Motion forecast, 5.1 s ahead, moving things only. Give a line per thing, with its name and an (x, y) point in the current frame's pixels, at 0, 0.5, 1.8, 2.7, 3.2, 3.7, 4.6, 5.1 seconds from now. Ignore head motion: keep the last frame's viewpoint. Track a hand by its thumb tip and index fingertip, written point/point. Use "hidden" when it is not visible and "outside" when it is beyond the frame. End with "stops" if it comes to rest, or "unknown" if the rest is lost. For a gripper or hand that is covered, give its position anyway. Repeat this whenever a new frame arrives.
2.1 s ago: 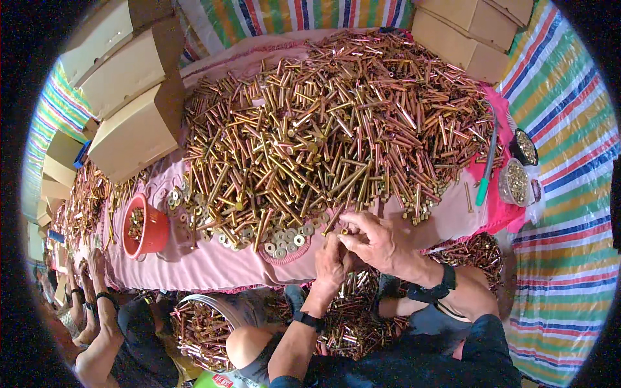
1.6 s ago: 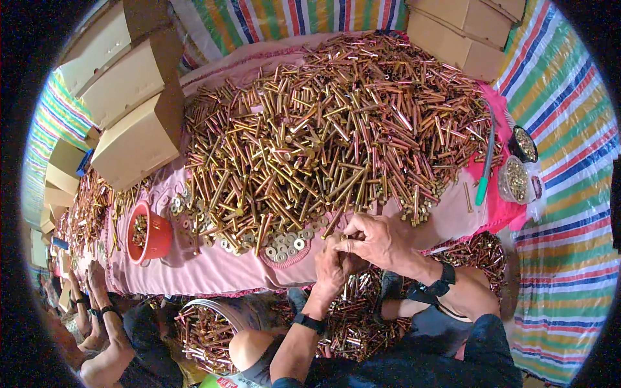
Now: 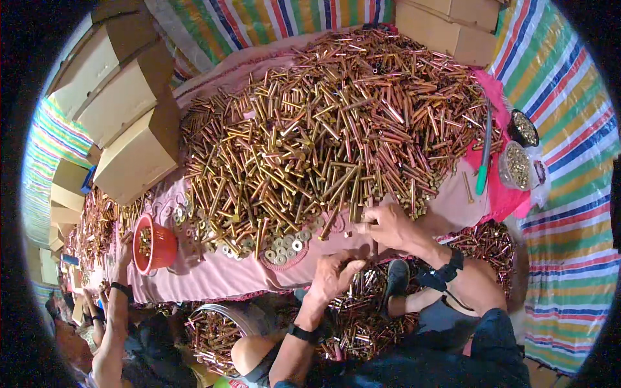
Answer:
brass bolt: hidden hidden (275, 268) (286, 249) (293, 239) (324, 229) hidden hidden
heap of gold bolts: (267, 182) (267, 182) (267, 182) (267, 182) (267, 182) (267, 182) (254, 174) (252, 154)
left hand: (361, 258)/(358, 255) (332, 237)/(323, 231) (279, 265)/(281, 262) (280, 237)/(282, 234) (301, 239)/(292, 228) (329, 232)/(320, 219) (231, 220)/(229, 214) (266, 162)/(263, 163)
right hand: (356, 229)/(367, 229) (351, 236)/(352, 228) (302, 248)/(298, 233) (304, 244)/(292, 235) (313, 238)/(302, 231) (336, 221)/(326, 215) (273, 207)/(268, 202) (287, 169)/(278, 162)

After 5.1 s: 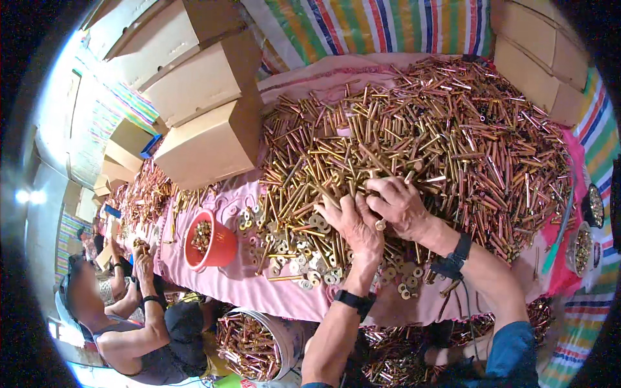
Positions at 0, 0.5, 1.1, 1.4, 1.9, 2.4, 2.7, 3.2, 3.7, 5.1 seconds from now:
heap of gold bolts: (340, 179) (337, 198) (326, 189) (327, 192) (328, 200) (336, 204) stops
bunch of flat washers: (335, 270) (335, 270) (335, 270) (335, 270) (335, 270) (335, 270) (335, 270) (339, 281) (342, 288) (374, 260)
small bunch of gold bolts: hidden hidden hidden hidden (285, 279) (285, 279) (285, 279) (285, 279) (285, 279) (295, 262)
left hand: (357, 197)/(352, 195) (302, 203)/(310, 211) (265, 194)/(267, 206) (282, 209)/(281, 221) (288, 225)/(292, 236) (297, 227)/(301, 229) (299, 230)/(307, 236) (309, 237)/(327, 237) (373, 231)/(371, 234) (287, 269)/(294, 259)
right hand: (377, 210)/(370, 200) (386, 207)/(377, 192) (376, 215)/(373, 196) (378, 213)/(372, 194) (378, 210)/(368, 196) (378, 223)/(365, 197) (366, 288)/(358, 257) (347, 288)/(346, 268) (388, 269)/(387, 251) (313, 283)/(305, 273)

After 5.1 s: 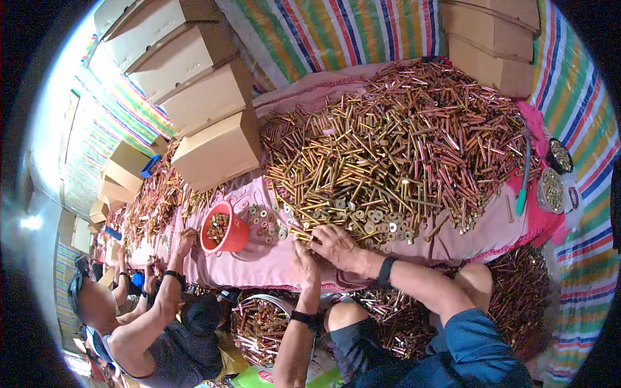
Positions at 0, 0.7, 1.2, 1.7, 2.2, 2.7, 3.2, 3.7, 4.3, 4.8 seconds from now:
bunch of flat washers: (369, 223) (368, 231) (368, 241) (387, 237) (387, 237) (387, 237) (386, 228) stops
left hand: (297, 244)/(302, 238) (381, 227)/(379, 230) (354, 220)/(355, 228) (313, 240)/(319, 248) (346, 242)/(338, 251) (352, 255)/(347, 246) (352, 251)/(350, 244) (346, 239)/(349, 234) (310, 236)/(312, 248) (345, 282)/(368, 289)
right hand: (321, 250)/(313, 243) (392, 228)/(385, 223) (383, 246)/(377, 230) (342, 258)/(340, 252) (381, 227)/(375, 223) (388, 223)/(384, 208) (403, 238)/(391, 235) (398, 220)/(385, 217) (395, 222)/(385, 216) (454, 200)/(452, 194)

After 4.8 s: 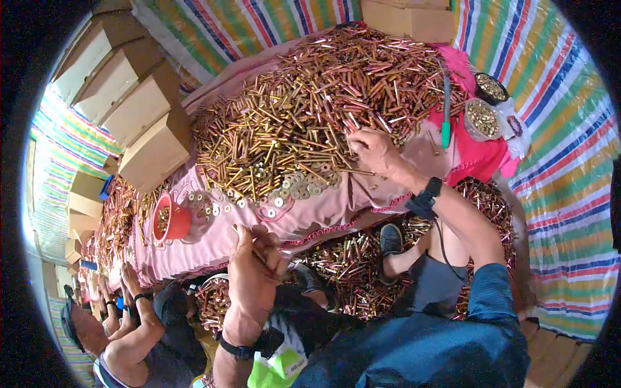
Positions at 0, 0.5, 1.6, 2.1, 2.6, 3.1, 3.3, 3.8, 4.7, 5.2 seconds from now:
brass bolt with sleeve: (262, 262) (309, 219) (311, 199) (316, 201) (321, 201) (329, 197) (330, 204) (323, 195) (337, 194) (337, 196)
left hand: (239, 227)/(262, 231) (302, 198)/(311, 198) (322, 195)/(321, 193) (324, 200)/(322, 199) (329, 199)/(329, 197) (334, 201)/(331, 198) (336, 203)/(334, 197) (331, 195)/(320, 185) (341, 195)/(338, 188) (341, 197)/(336, 188)
right hand: (353, 142)/(350, 138) (380, 180)/(378, 176) (375, 168)/(372, 164) (344, 195)/(342, 191) (346, 194)/(343, 189) (334, 181)/(336, 189) (332, 188)/(336, 193) (361, 172)/(363, 170) (349, 162)/(350, 157) (343, 171)/(344, 147)

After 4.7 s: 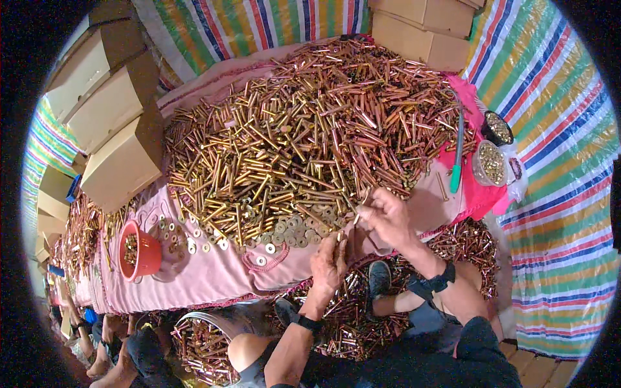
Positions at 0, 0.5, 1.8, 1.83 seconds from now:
right hand: (362, 210)/(362, 203) (356, 222)/(359, 192) (372, 212)/(376, 207) (371, 213)/(374, 207)

